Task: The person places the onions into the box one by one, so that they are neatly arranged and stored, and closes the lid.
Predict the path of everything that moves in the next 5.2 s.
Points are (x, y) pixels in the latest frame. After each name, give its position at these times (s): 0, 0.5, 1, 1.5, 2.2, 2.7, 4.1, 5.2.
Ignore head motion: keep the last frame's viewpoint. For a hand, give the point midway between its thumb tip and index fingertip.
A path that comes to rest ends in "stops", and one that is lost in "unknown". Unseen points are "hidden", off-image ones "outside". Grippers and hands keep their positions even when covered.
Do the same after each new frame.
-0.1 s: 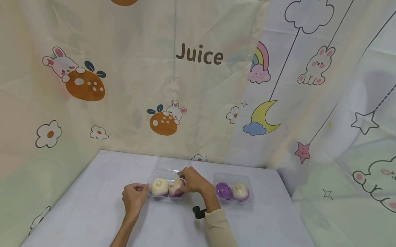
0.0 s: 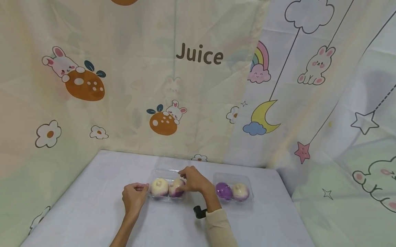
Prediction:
right hand: (178, 183) (184, 168) (191, 165) (192, 169) (191, 168) (191, 166) (194, 162) (192, 165)

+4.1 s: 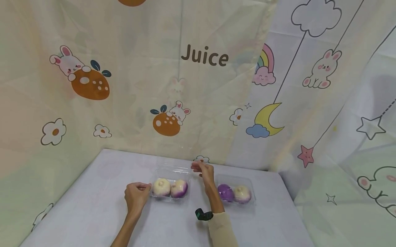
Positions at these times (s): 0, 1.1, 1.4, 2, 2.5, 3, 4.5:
right hand: (196, 163) (194, 166) (194, 166) (193, 170) (192, 173) (192, 175) (191, 178)

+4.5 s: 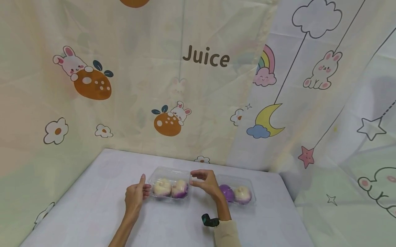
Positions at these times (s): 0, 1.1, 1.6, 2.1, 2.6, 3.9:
left hand: (147, 183) (150, 190) (150, 192) (149, 193) (152, 195) (154, 194)
right hand: (191, 178) (192, 180) (196, 181) (192, 195) stops

